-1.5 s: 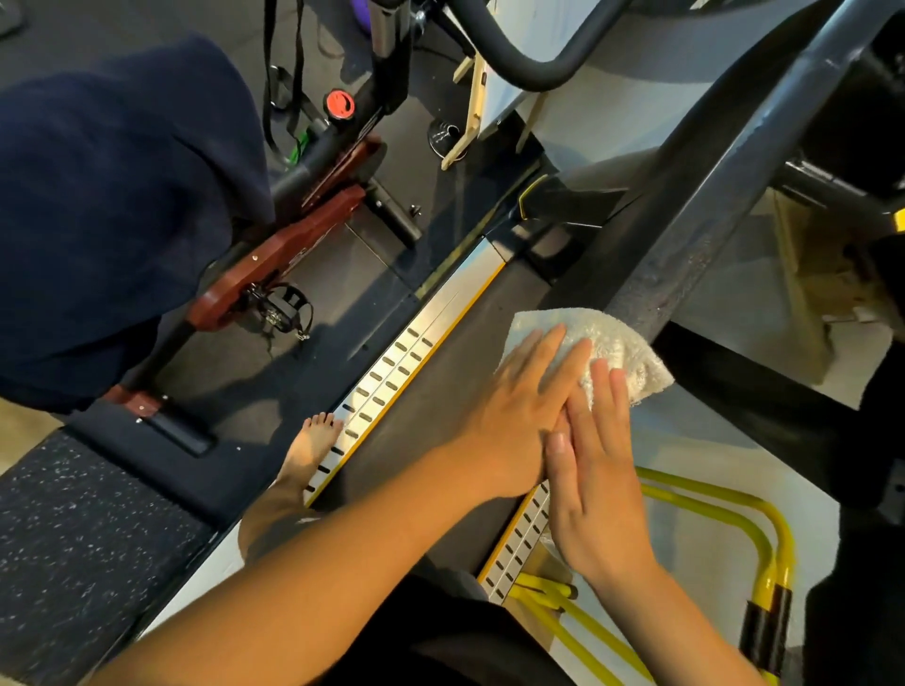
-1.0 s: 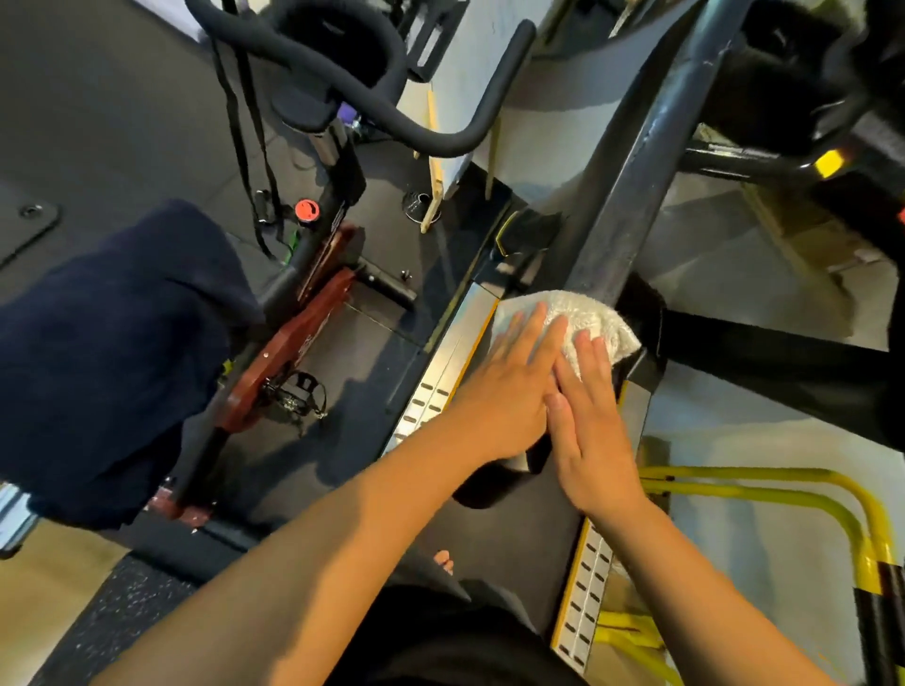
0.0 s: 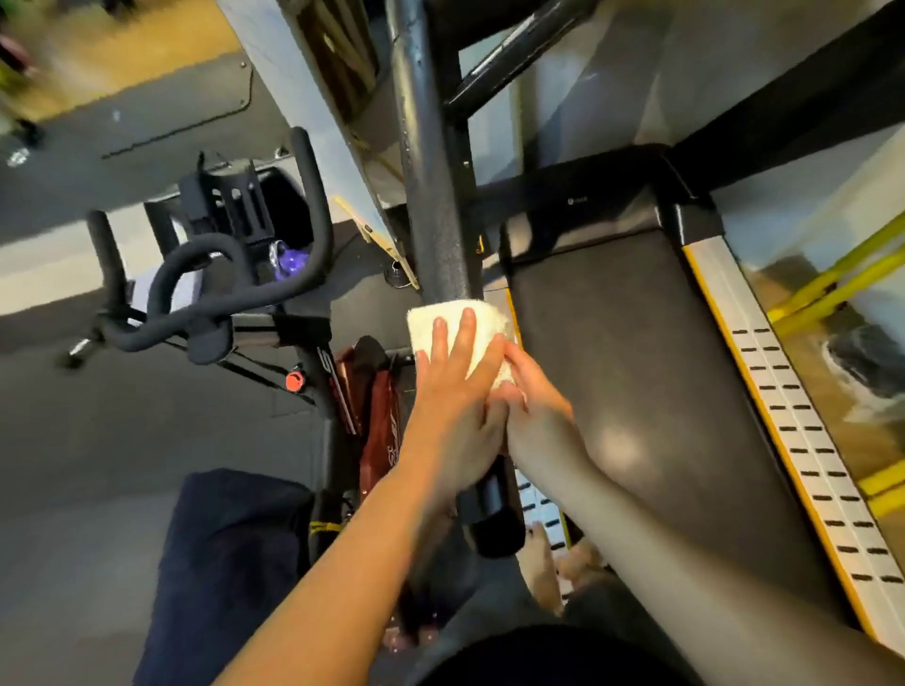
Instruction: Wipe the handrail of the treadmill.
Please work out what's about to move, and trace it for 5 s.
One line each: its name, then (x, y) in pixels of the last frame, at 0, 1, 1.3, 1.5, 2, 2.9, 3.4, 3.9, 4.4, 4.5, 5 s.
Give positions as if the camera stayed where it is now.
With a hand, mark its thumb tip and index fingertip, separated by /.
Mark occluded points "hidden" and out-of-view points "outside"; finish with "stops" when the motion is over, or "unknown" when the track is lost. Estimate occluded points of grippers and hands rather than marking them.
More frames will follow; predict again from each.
white cleaning cloth: (458, 344) (472, 338) (480, 374) (483, 375) (478, 346) (474, 347) (490, 377) (492, 369) (471, 338) (480, 337) (478, 341)
left hand: (494, 386)/(495, 331) (502, 376)/(504, 327) (507, 419)/(505, 364) (512, 420)/(494, 343) (519, 418)/(507, 337) (494, 413)/(479, 345) (510, 427)/(466, 367) (512, 387)/(476, 331) (502, 382)/(453, 329) (500, 385)/(456, 330) (506, 380)/(462, 331)
right hand: (509, 381)/(497, 338) (508, 361)/(478, 367) (520, 393)/(489, 432) (510, 352)/(495, 390) (510, 336)/(485, 345) (488, 346)/(495, 318) (496, 366)/(479, 359) (498, 369)/(490, 351) (462, 340)/(486, 303) (473, 329)/(491, 303) (480, 326)/(487, 308)

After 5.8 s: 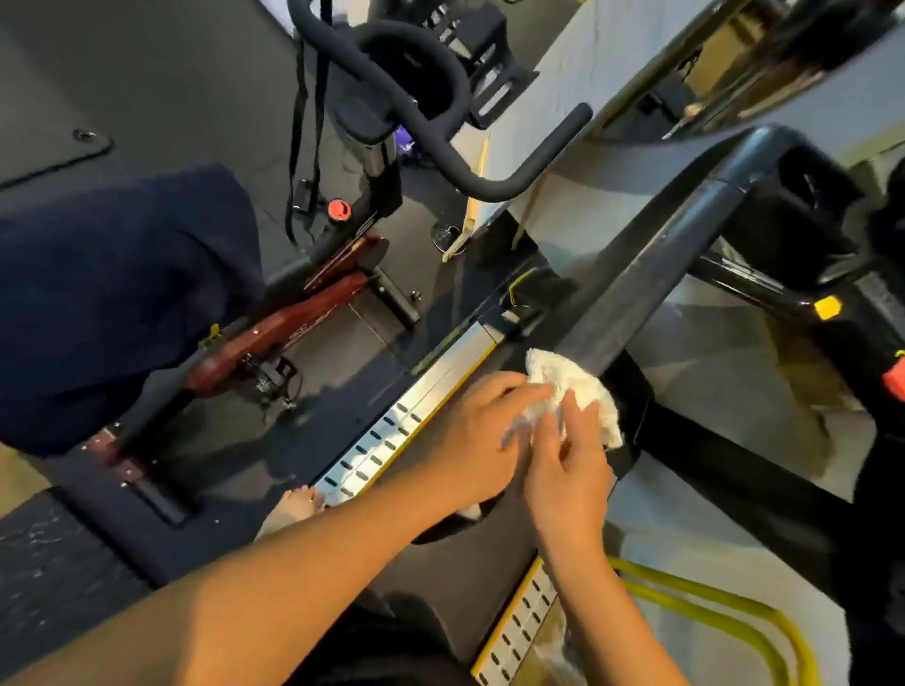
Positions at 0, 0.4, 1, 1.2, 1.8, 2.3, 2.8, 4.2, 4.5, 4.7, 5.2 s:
white cleaning cloth: (570, 396) (557, 392) (522, 392) (516, 371) (521, 386) (534, 389) (554, 348) (538, 404) (556, 390) (560, 393) (608, 376)
left hand: (517, 415)/(541, 386) (521, 395)/(531, 351) (507, 403)/(517, 358) (494, 374)/(506, 347) (513, 394)/(525, 353) (566, 424)/(575, 352) (560, 336)/(555, 311) (548, 459)/(573, 401) (566, 446)/(603, 413) (546, 483)/(580, 420) (568, 379)/(610, 381)
right hand: (546, 414)/(555, 386) (571, 412)/(562, 388) (524, 412)/(525, 385) (540, 400)/(545, 364) (544, 430)/(547, 370) (579, 430)/(555, 419) (568, 432)/(558, 368) (590, 400)/(584, 394) (600, 424)/(612, 413) (606, 428)/(596, 407) (548, 395)/(598, 382)

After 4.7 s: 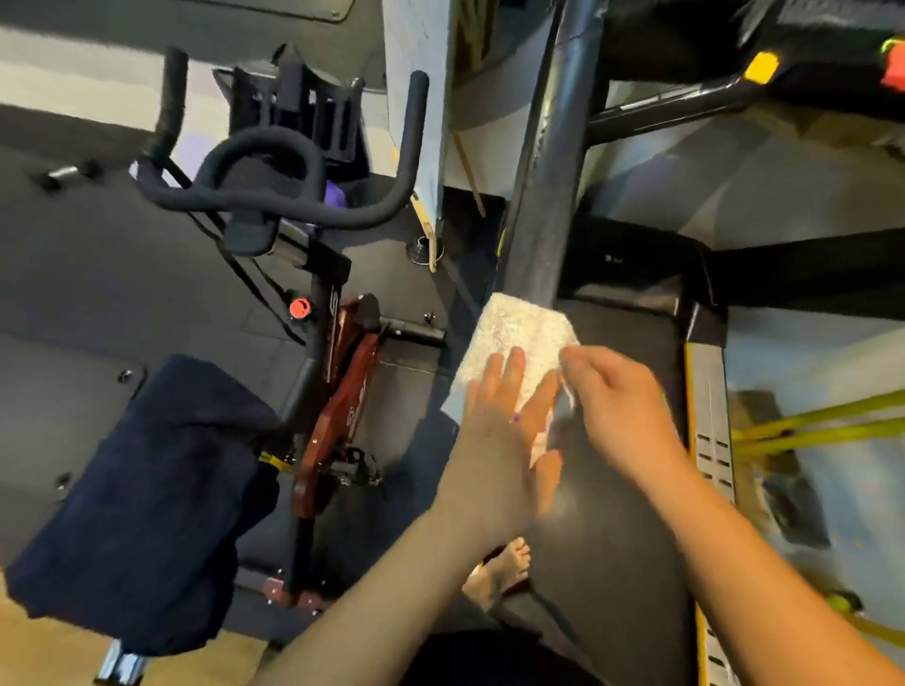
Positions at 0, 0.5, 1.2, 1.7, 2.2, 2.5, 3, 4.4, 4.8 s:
white cleaning cloth: (515, 356) (554, 307) (558, 327) (556, 328) (561, 315) (545, 353) (529, 345) (552, 276) (553, 297)
left hand: (552, 445)/(548, 367) (508, 342)/(552, 313) (509, 392)/(572, 347) (528, 379)/(561, 333) (519, 385)/(550, 315) (567, 383)/(573, 314) (579, 337)/(567, 272) (600, 317)/(554, 262) (597, 313)/(551, 265)
right hand: (574, 360)/(558, 344) (512, 362)/(557, 314) (511, 370)/(575, 334) (528, 369)/(562, 345) (542, 330)/(582, 301) (549, 372)/(540, 351) (515, 362)/(500, 376) (535, 287)/(573, 249) (544, 318)/(566, 283)

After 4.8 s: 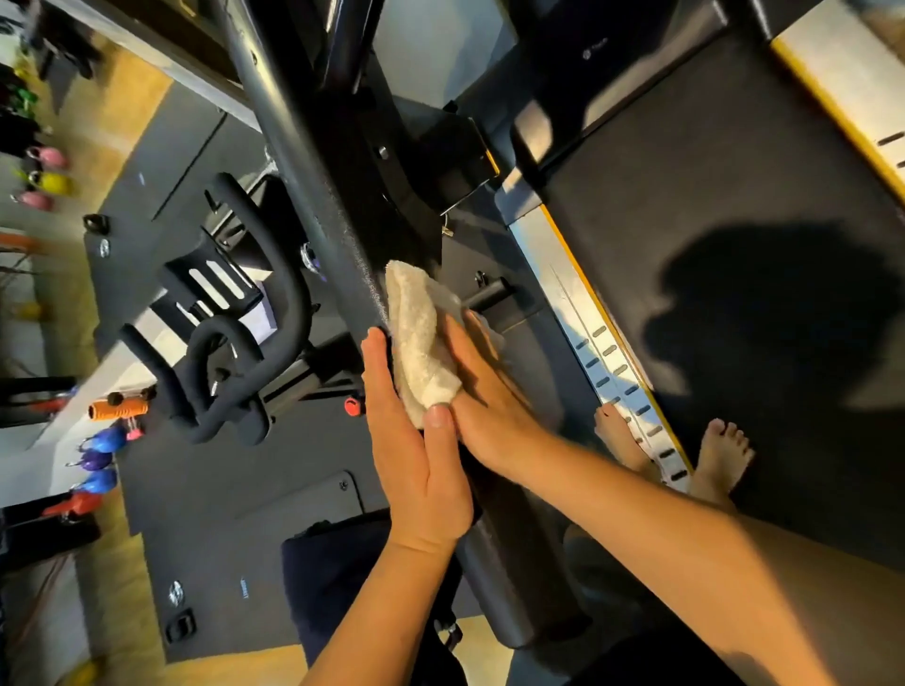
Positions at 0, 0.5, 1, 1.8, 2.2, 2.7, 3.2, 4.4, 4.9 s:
white cleaning cloth: (428, 339) (411, 327) (352, 342) (336, 327) (390, 334) (382, 342) (327, 300) hidden (410, 261)
left hand: (432, 388)/(377, 339) (406, 397)/(367, 342) (392, 415)/(347, 366) (464, 423)/(402, 381) (435, 451)/(371, 414) (429, 457)/(367, 415) (421, 446)/(375, 414) (444, 350)/(366, 295) (398, 284)/(327, 242)
right hand: (434, 375)/(434, 306) (405, 356)/(402, 295) (391, 403)/(336, 341) (352, 383)/(371, 357) (423, 406)/(444, 371) (411, 405)/(433, 374) (336, 336)/(344, 309) unknown

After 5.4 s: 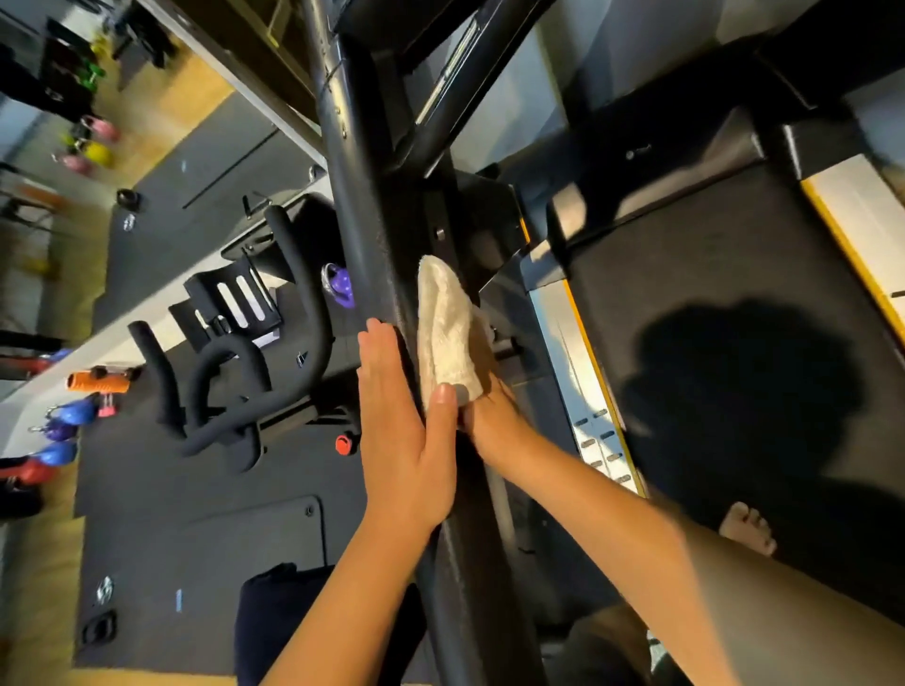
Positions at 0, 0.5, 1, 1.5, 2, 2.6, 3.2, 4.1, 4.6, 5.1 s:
white cleaning cloth: (450, 332) (479, 370) (434, 259) (432, 277) (401, 248) (402, 297) (355, 357) (381, 341) (380, 352) (384, 354)
left hand: (440, 381)/(383, 325) (436, 383)/(376, 330) (434, 381)/(381, 328) (437, 373)/(385, 321) (432, 376)/(383, 322) (393, 393)/(352, 366) (448, 470)/(353, 448) (447, 462)/(399, 400) (443, 461)/(371, 402) (436, 455)/(365, 399)
right hand: (445, 399)/(454, 375) (463, 416)/(473, 396) (416, 277)/(441, 232) (407, 309)/(422, 254) (394, 280)/(398, 208) (409, 354)/(374, 323) (368, 394)/(354, 375) (391, 402)/(411, 373) (390, 418)/(413, 377) (390, 403)/(413, 383)

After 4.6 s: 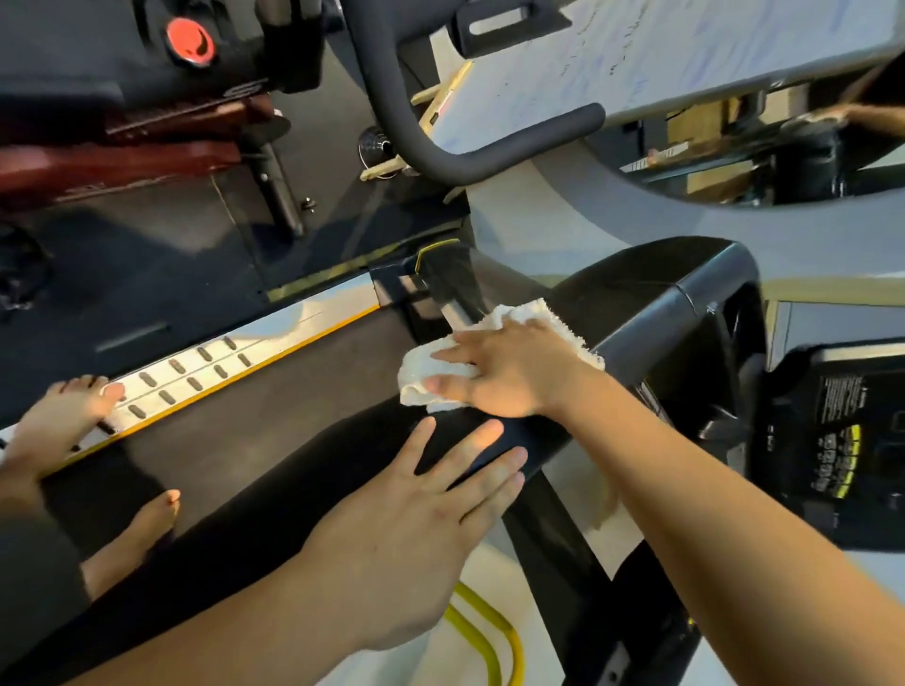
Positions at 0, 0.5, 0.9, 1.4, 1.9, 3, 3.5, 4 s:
white cleaning cloth: (495, 354) (487, 351) (548, 346) (584, 352) (620, 332) (579, 315) (542, 352) (551, 359)
left hand: (468, 540)/(528, 463) (476, 535)/(531, 458) (478, 506)/(508, 427) (501, 465)/(488, 382) (502, 467)/(492, 383) (509, 463)/(495, 378) (505, 463)/(492, 380) (499, 462)/(494, 381)
right hand: (428, 375)/(436, 349) (432, 356)/(430, 350) (511, 343)/(507, 343) (587, 378)/(571, 342) (624, 341)/(614, 312) (556, 329)/(540, 321) (526, 373)/(508, 348) (534, 374)/(516, 353)

